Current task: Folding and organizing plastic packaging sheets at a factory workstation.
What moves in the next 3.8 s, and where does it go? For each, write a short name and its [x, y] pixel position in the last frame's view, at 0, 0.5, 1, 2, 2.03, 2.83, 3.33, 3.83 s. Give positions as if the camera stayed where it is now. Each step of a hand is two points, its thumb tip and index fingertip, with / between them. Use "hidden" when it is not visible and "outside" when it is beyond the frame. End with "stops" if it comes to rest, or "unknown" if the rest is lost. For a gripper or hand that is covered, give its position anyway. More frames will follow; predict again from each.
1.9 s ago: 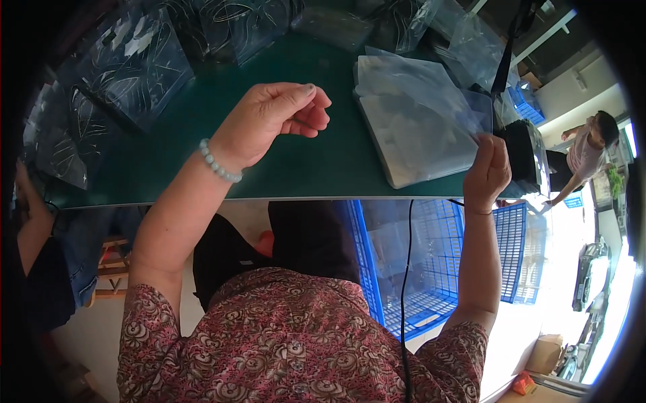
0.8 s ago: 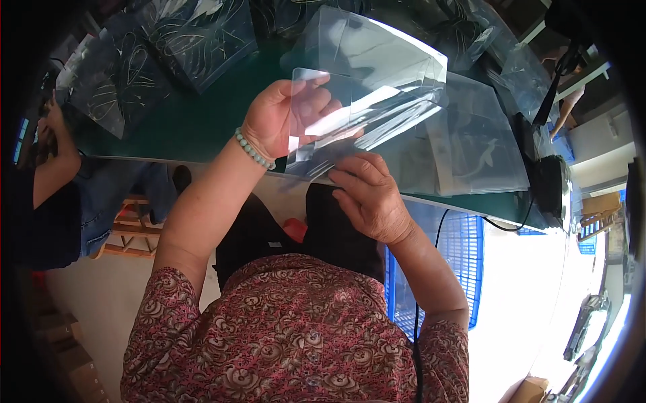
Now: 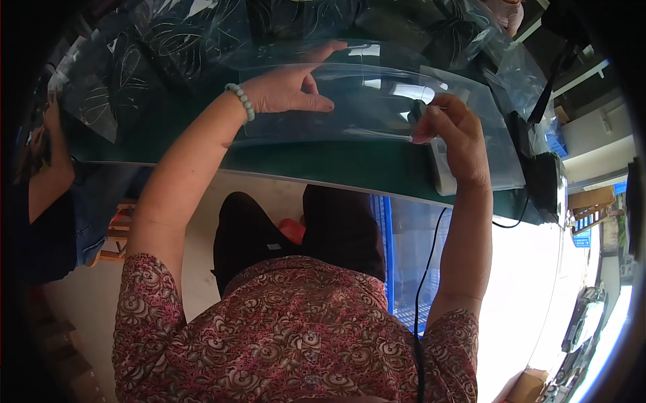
clear plastic folding box sheet: [333, 96] [319, 99] [324, 98] [308, 105] [308, 106] [309, 114] stops
left hand: [334, 116]/[350, 53] [245, 119]/[257, 114] [320, 162]/[323, 145] [318, 189]/[334, 153] [318, 191]/[334, 154] [343, 197]/[360, 166] [359, 197]/[375, 167] [344, 212]/[369, 174]
right hand: [428, 102]/[423, 98] [391, 118]/[397, 124] [388, 118]/[396, 119] [315, 79]/[319, 56] [314, 79]/[318, 55] [295, 79]/[314, 56] [280, 91]/[297, 64] [294, 68]/[293, 61]

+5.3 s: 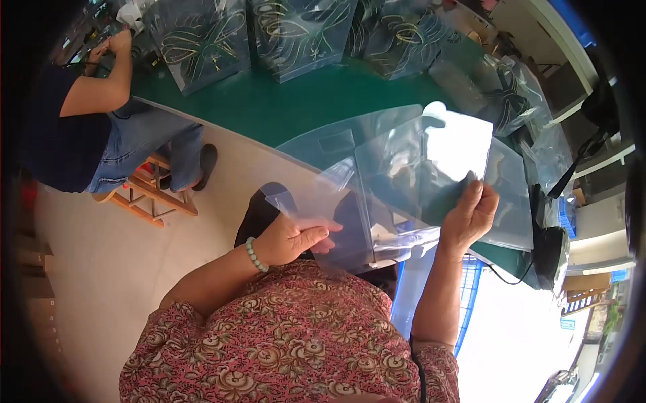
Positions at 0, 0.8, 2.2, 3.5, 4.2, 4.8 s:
clear plastic folding box sheet: [384, 186] [406, 217] [212, 207] [313, 225] [303, 223] [318, 223]
left hand: [325, 230]/[336, 228] [339, 262]/[349, 215] [255, 272]/[256, 263] [292, 246]/[303, 227] [280, 249]/[270, 248] [306, 258]/[318, 251]
right hand: [476, 178]/[470, 182] [475, 229]/[467, 226] [236, 274]/[209, 218] [331, 235]/[334, 218] [314, 257]/[325, 247] [327, 265]/[339, 260]

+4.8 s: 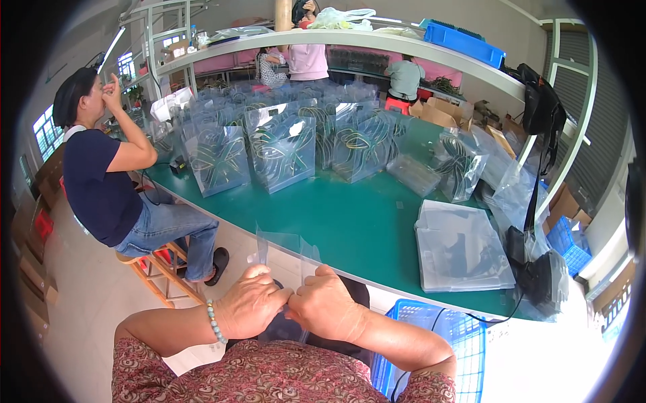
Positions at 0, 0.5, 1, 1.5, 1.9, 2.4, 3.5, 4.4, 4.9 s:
clear plastic folding box sheet: [286, 280] [286, 286] [284, 288] [284, 286] [288, 284] [295, 281] [275, 266] [288, 278] [285, 283]
left hand: [277, 305]/[286, 300] [251, 313]/[259, 311] [252, 285]/[256, 284] [259, 296]/[258, 287] [265, 301]/[258, 299] [302, 317]/[293, 309] [280, 310]/[284, 300] [278, 307]/[277, 289] [273, 305]/[268, 300]
right hand: [295, 314]/[303, 309] [313, 308]/[332, 298] [334, 273]/[329, 260] [320, 304]/[312, 281] [319, 309]/[317, 301] [315, 320]/[323, 317] [302, 298]/[295, 285] [320, 306]/[306, 285] [311, 306]/[304, 292]

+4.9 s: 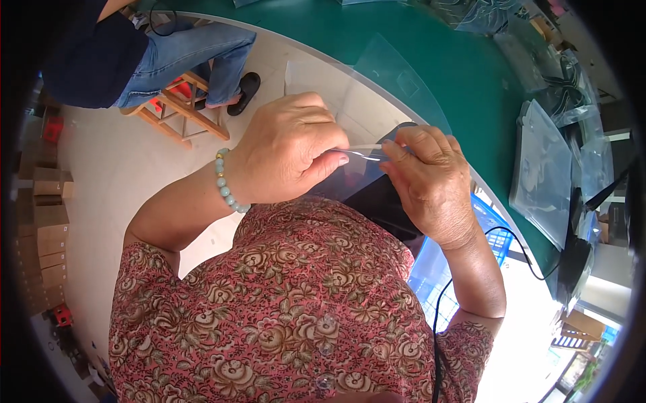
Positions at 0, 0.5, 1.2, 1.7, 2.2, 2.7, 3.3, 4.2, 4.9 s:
clear plastic folding box sheet: [365, 126] [368, 111] [384, 149] [363, 158] [354, 157] [350, 153] [358, 154] [360, 160] [365, 164]
left hand: [339, 157]/[334, 149] [352, 193]/[336, 182] [311, 151]/[309, 158] [318, 166]/[329, 135] [313, 140]/[322, 124] [329, 158]/[326, 133] [331, 165]/[317, 151] [329, 197]/[324, 181] [328, 196]/[297, 183]
right hand: [392, 169]/[391, 147] [387, 197]/[388, 182] [454, 181]/[457, 130] [423, 159]/[436, 136] [397, 153]/[396, 140] [390, 184]/[394, 152] [397, 187]/[402, 165] [396, 206]/[399, 196] [385, 214]/[402, 218]

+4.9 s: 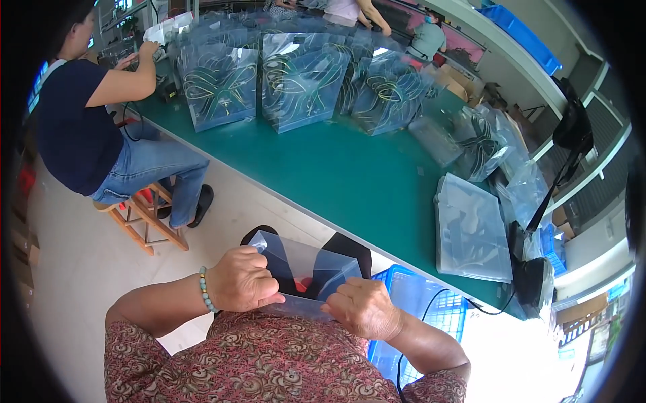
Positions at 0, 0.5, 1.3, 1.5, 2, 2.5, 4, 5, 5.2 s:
clear plastic folding box sheet: [303, 274] [310, 276] [326, 252] [327, 259] [322, 259] [310, 268] [296, 244] [283, 279] [283, 278]
left hand: [279, 301]/[254, 293] [294, 309]/[270, 296] [299, 266]/[316, 261] [314, 295]/[332, 308] [271, 278]/[281, 277] [275, 248]/[295, 210] [217, 277]/[244, 275] [342, 258]/[342, 247] [350, 262]/[349, 249]
right hand: [325, 308]/[339, 308] [331, 273]/[313, 241] [340, 241]/[336, 224] [360, 220]/[351, 219] [379, 197]/[365, 200] [374, 203]/[360, 211] [354, 201]/[354, 196] [366, 241]/[366, 245] [361, 243]/[363, 250]

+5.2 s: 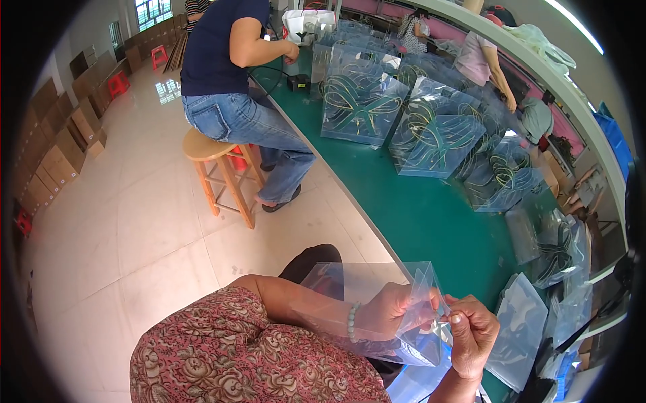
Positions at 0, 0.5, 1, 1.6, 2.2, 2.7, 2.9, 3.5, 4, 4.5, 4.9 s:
clear plastic folding box sheet: [376, 310] [382, 307] [380, 305] [394, 310] [393, 314] [387, 300] [382, 298] [384, 307] [387, 313] [387, 314] [396, 311]
left hand: [431, 320]/[437, 310] [437, 310]/[440, 305] [429, 309]/[433, 304] [416, 303]/[420, 298] [411, 316]/[411, 314] [422, 307]/[425, 296] [420, 312]/[428, 295] [423, 323]/[428, 311] [423, 330]/[431, 316] [424, 329]/[431, 315] [425, 321]/[434, 306]
right hand: [452, 311]/[447, 315] [448, 303]/[446, 304] [441, 306]/[440, 306] [438, 306]/[437, 307] [446, 311]/[444, 313] [432, 308]/[434, 307] [426, 312]/[430, 307] [432, 342]/[436, 309] [433, 337]/[440, 322] [436, 342]/[441, 325] [402, 376]/[429, 321]

